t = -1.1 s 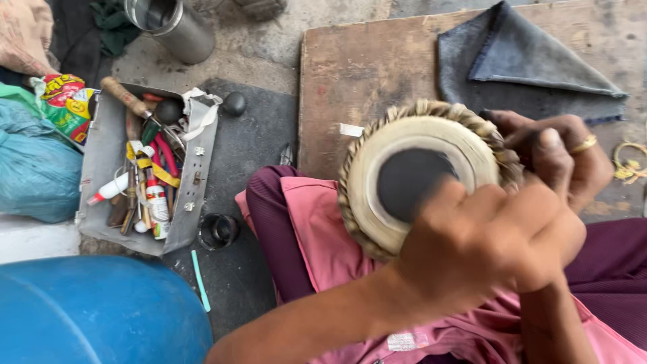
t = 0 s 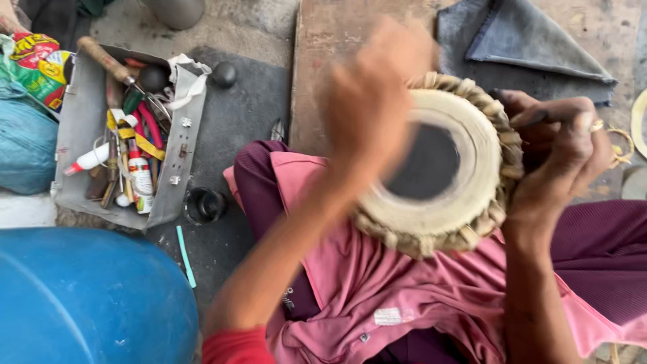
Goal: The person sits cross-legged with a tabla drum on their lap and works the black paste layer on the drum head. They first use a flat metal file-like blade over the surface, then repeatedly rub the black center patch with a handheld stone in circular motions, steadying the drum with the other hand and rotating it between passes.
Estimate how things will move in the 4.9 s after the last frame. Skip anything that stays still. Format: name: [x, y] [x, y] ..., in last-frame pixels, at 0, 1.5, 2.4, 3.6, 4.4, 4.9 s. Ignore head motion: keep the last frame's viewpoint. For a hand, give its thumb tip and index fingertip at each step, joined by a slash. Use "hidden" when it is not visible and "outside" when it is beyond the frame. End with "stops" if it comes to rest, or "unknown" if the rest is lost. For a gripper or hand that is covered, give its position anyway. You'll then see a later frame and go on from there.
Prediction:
tabla drum with black center patch: [430, 165] [404, 156] [427, 158] [463, 204] [494, 183] [485, 186]
round black polishing stone: hidden hidden hidden hidden [601, 226] [598, 212]
left hand: [418, 55]/[418, 55] [475, 131]/[472, 132] [413, 52]/[409, 57] [513, 161]/[485, 179] [452, 222]/[429, 186] [472, 323]/[496, 273]
right hand: [579, 115]/[525, 125] [536, 103]/[495, 118] [566, 125]/[537, 124] [621, 200]/[596, 203] outside/[640, 162] outside/[631, 169]

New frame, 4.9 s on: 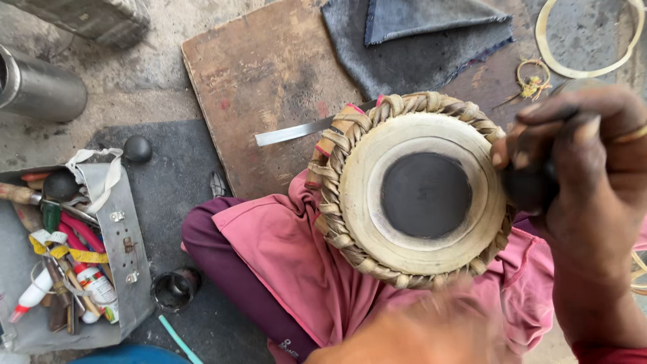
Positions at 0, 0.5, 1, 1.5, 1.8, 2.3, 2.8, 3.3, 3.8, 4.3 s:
tabla drum with black center patch: [420, 190] [422, 189] [422, 188] [420, 189] [427, 182] [445, 155] [469, 132] [485, 126] [491, 125] [486, 118]
round black polishing stone: [529, 185] [532, 189] [539, 208] [522, 206] hidden hidden hidden hidden hidden hidden
left hand: [460, 326]/[465, 264] outside/[459, 344] [450, 235]/[437, 176] [388, 274]/[359, 230] [404, 246]/[371, 190] [414, 220]/[380, 181] [425, 194]/[386, 159] [440, 184]/[404, 152] [440, 186]/[403, 154] [442, 186]/[407, 163]
right hand: [594, 113]/[544, 131] [579, 129]/[565, 80] outside/[609, 112] [546, 149]/[482, 171] [399, 142]/[392, 127] [391, 159]/[391, 146] [399, 138]/[401, 73] [410, 157]/[421, 106] [420, 115]/[431, 84] [426, 119]/[438, 104]

